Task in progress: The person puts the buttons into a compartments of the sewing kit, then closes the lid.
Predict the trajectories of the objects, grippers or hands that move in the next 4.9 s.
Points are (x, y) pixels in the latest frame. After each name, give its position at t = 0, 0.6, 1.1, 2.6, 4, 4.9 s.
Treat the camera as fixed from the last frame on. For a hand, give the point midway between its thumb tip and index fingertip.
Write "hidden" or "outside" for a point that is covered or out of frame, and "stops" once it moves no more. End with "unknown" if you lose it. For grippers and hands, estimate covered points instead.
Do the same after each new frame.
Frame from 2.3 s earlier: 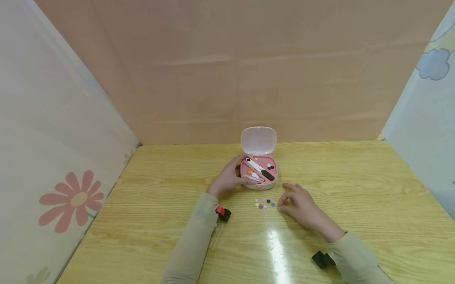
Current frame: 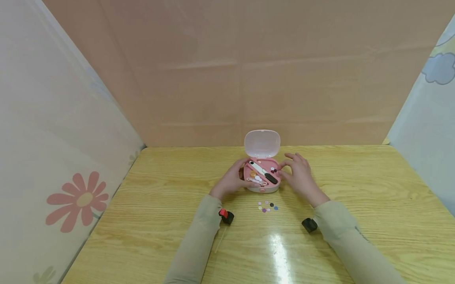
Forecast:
right hand: (283, 173) (281, 172) (281, 168) (287, 191) (284, 201) (283, 204)

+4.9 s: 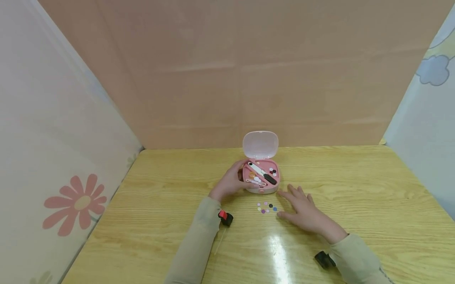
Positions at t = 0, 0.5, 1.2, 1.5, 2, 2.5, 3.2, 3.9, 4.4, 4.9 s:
blue button: (275, 209) (275, 209) (275, 209) (275, 209) (275, 209) (275, 208) (275, 209) (277, 203) (281, 195) (282, 184)
right hand: (282, 204) (281, 205) (280, 209) (280, 210) (281, 212) (280, 212) (282, 211) (284, 206) (288, 196) (288, 185)

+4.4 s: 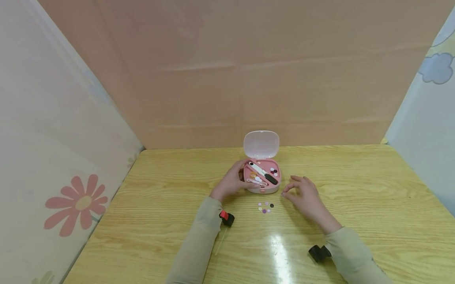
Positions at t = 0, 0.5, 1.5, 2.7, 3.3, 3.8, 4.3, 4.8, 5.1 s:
blue button: (282, 195) (283, 183) (278, 171) (275, 167) stops
right hand: (289, 196) (289, 185) (284, 172) (281, 168) (281, 167) (285, 168) (286, 175) (287, 183) (287, 188)

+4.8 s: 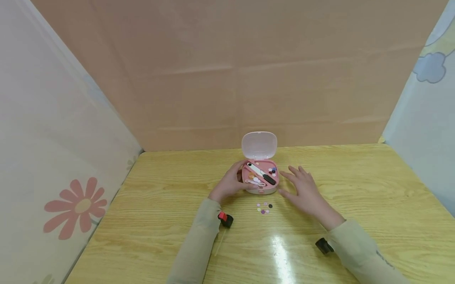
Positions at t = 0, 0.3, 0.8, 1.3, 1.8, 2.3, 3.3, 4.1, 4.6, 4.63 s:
right hand: (285, 183) (285, 188) (284, 193) (282, 197) (279, 200) (278, 200) (275, 206) stops

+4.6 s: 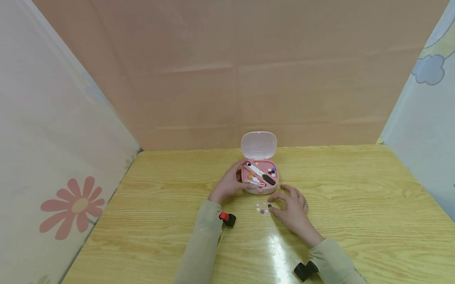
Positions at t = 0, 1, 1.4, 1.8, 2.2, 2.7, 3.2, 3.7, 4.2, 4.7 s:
black button: (269, 206) (269, 206) (270, 205) (270, 206) (270, 206) (272, 206) (273, 205) (274, 203) (277, 198) (279, 189)
right hand: (274, 207) (274, 208) (274, 209) (275, 209) (276, 209) (277, 207) (278, 206) (280, 204) (284, 199) (286, 190)

